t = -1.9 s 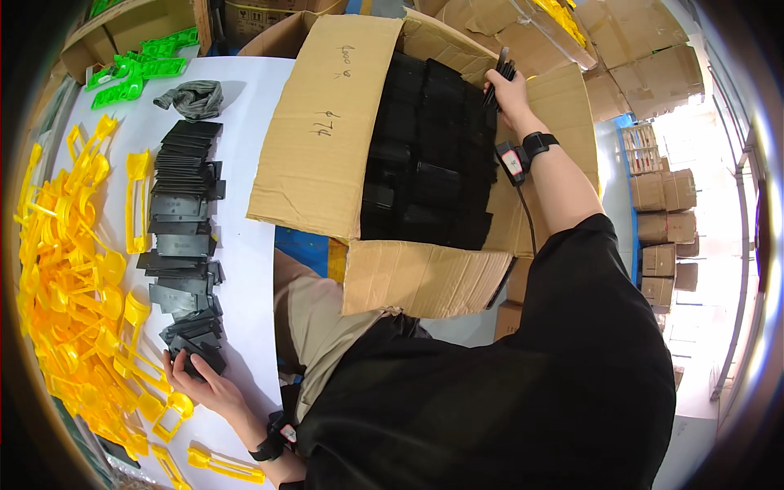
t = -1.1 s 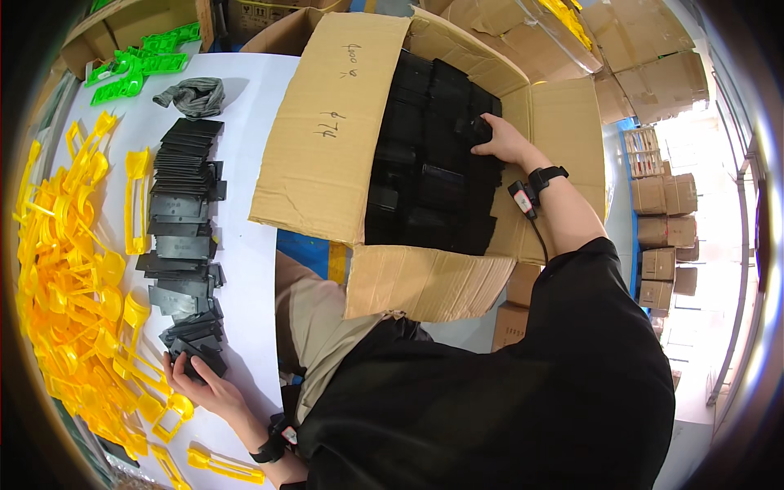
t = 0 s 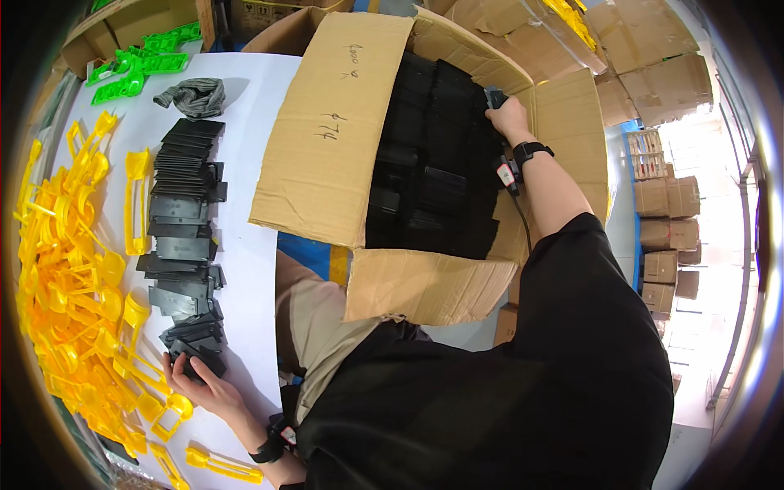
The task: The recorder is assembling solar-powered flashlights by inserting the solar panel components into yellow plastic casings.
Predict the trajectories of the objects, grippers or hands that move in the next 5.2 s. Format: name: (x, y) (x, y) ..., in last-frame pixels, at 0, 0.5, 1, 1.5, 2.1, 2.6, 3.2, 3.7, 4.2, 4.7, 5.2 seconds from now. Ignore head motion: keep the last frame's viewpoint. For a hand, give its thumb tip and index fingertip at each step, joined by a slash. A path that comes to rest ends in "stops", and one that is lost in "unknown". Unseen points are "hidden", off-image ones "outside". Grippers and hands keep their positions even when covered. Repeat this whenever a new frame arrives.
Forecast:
stack of black solar panels: (495, 98) (489, 111) (289, 61) (154, 152) (158, 171) (155, 179) (148, 184) (161, 162) (161, 158) (164, 147) (171, 146)
left hand: (190, 360)/(181, 357) (188, 369)/(179, 365) (191, 384)/(162, 381) (203, 397)/(164, 393) (221, 407)/(172, 411) (213, 398)/(174, 396) (210, 393)/(172, 392) (211, 398)/(175, 398) (210, 398)/(176, 398) unknown
right hand: (487, 113)/(504, 106) (483, 130)/(494, 113) (274, 87)/(263, 45) (152, 175)/(148, 143) (143, 190)/(153, 143) (133, 188)/(140, 143) (158, 162)/(160, 129) (151, 163)/(150, 141) (141, 169)/(138, 137) (146, 184)/(130, 162) (150, 192)/(117, 176)

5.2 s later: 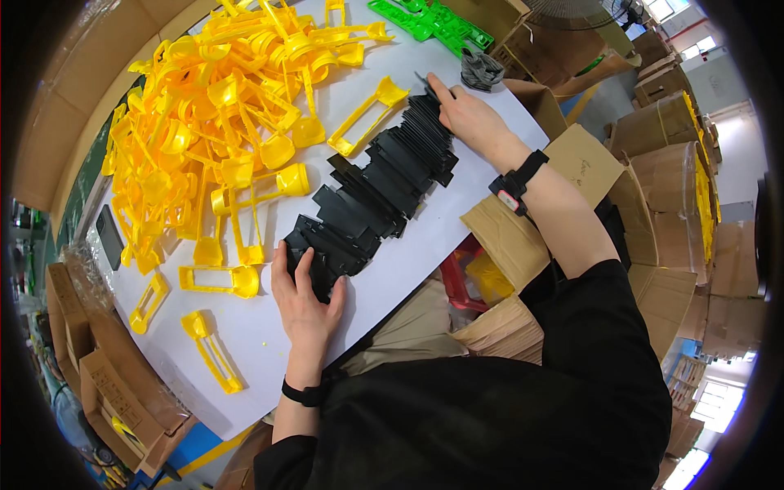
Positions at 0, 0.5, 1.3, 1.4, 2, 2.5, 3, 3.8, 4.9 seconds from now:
stack of black solar panels: (430, 93) (450, 101) stops
stack of black solar panels: hidden hidden (578, 276) (578, 276) (571, 280) (568, 284) (566, 283) (605, 283) (473, 104)
left hand: (336, 280)/(308, 251) (352, 266)/(327, 239) (383, 259)/(360, 236) (384, 259)/(360, 236) (381, 259)/(359, 237) (379, 259)/(358, 237) (372, 260)/(352, 239) (349, 272)/(330, 247) (316, 296)/(293, 272)
right hand: (443, 112)/(433, 75) (526, 111)/(518, 90) (574, 288)/(587, 268) (573, 287)/(586, 269) (563, 296)/(583, 269) (562, 297)/(578, 277) (562, 297)/(577, 267) (617, 280)/(606, 264) (458, 110)/(491, 87)

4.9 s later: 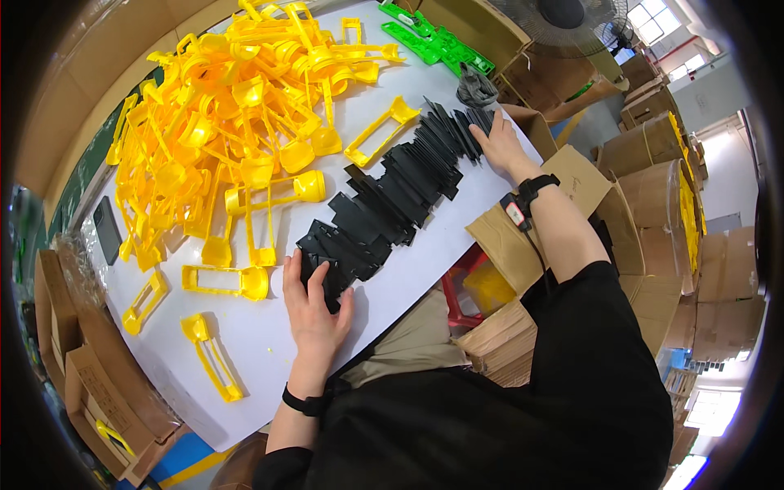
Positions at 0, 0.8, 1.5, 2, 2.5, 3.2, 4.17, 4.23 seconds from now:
yellow flashlight casing: (212, 356) (212, 356) (206, 378) (240, 365) (234, 346) (236, 345) (260, 369) (259, 370)
black solar panel: hidden (286, 335) (281, 350) (238, 414) (224, 385) (224, 377) (253, 408) (253, 409)
left hand: (341, 292)/(322, 265) (259, 383)/(231, 369) (217, 398)/(203, 398) (205, 412)/(216, 395) (206, 384)/(212, 380) (207, 366)/(213, 360) (235, 400)/(240, 394) (237, 401)/(244, 395)
right hand: (472, 128)/(500, 108) (447, 142)/(465, 118) (288, 357)/(262, 327) (230, 414)/(213, 389) (232, 400)/(230, 385) (217, 395)/(212, 365) (243, 426)/(235, 391) (244, 429)/(237, 392)

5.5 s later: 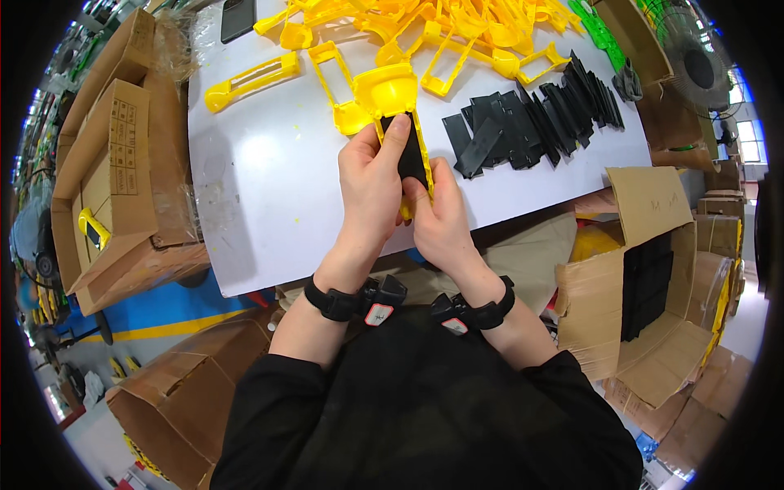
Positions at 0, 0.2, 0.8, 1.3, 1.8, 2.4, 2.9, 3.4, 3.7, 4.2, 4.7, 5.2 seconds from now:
yellow flashlight casing: (397, 137) (410, 132) (400, 140) (425, 135) (423, 130) (427, 129) (410, 128) (456, 135) (434, 147) (434, 150) (450, 155) (409, 161)
black solar panel: (405, 149) (413, 141) (406, 151) (432, 147) (431, 144) (435, 143) (416, 140) (454, 147) (433, 153) (429, 158) (443, 165) (411, 174)
left hand: (397, 118)/(411, 131) (414, 143)/(411, 156) (398, 128)/(408, 142) (409, 118)/(421, 134) (400, 116)/(412, 122) (403, 116)/(415, 122) (399, 119)/(399, 127) (414, 175)/(417, 164) (427, 193)/(420, 177) (418, 195)/(411, 173) (413, 211)/(410, 184) (398, 213)/(400, 199)
right hand: (409, 179)/(409, 179) (421, 175)/(416, 171) (409, 185)/(410, 175) (416, 172)/(420, 174) (415, 169)/(417, 171) (418, 170)/(421, 168) (410, 170)/(410, 169) (414, 189)/(410, 166) (429, 187)/(417, 178) (427, 193)/(421, 187) (436, 170)/(453, 139) (419, 213)/(417, 181)

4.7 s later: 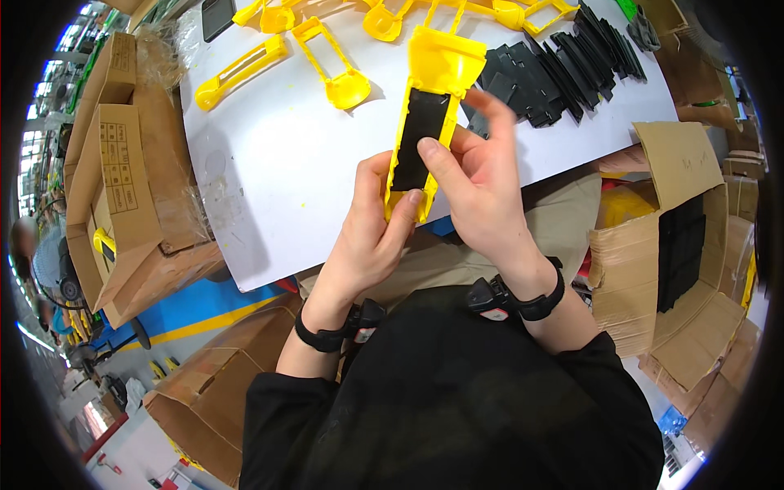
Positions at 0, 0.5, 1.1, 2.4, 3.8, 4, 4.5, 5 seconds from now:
yellow flashlight casing: (428, 125) (386, 135) (425, 140) (106, 253) stops
black solar panel: (420, 138) (392, 150) (420, 155) (108, 255) stops
yellow flashlight casing: (331, 64) (331, 64) (331, 64) (355, 136) (373, 116) (369, 131) (373, 159) (367, 189)
black solar panel: (496, 93) (496, 93) (496, 93) (496, 93) (379, 127) (376, 143) (366, 184) (361, 219)
left hand: (413, 192)/(407, 162) (398, 195)/(400, 179) (413, 201)/(413, 183) (352, 156)/(359, 95) (382, 113)/(387, 113) (370, 112)/(383, 113) (378, 139)/(396, 144) (373, 155)/(388, 158)
right hand: (431, 143)/(449, 104) (419, 194)/(415, 158) (411, 139)/(410, 137) (424, 172)/(406, 144) (406, 155)/(413, 130) (405, 162)/(410, 137) (381, 200)/(390, 152) (361, 244)/(395, 166)

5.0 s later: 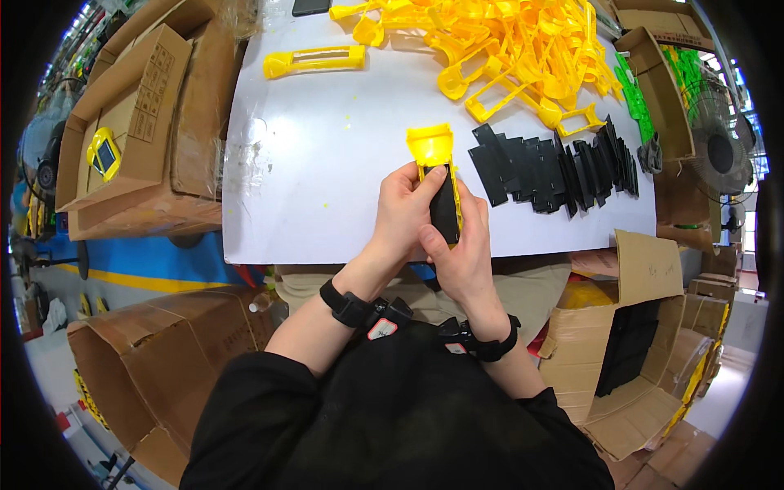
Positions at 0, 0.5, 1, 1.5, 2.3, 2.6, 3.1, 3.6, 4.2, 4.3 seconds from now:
yellow flashlight casing: (437, 187) (425, 175) (421, 168) (420, 169) (425, 160) (423, 158) (426, 159) (427, 154) (432, 160) (440, 157)
black solar panel: (442, 203) (433, 187) (431, 180) (430, 183) (432, 174) (430, 173) (432, 174) (429, 162) (435, 170) (442, 171)
left hand: (442, 166)/(449, 174) (425, 159)/(427, 171) (418, 146)/(417, 178) (416, 149)/(423, 178) (419, 143)/(435, 158) (419, 143)/(433, 160) (423, 142)/(437, 153) (431, 164)/(422, 161) (442, 175)/(437, 173) (441, 163)/(438, 177)
right hand: (416, 229)/(450, 182) (436, 209)/(434, 199) (427, 206)/(430, 202) (423, 208)/(430, 202) (428, 198)/(438, 193) (431, 194)/(441, 190) (432, 193)/(442, 188) (443, 196)/(444, 186) (448, 201)/(452, 196) (449, 198)/(454, 189)

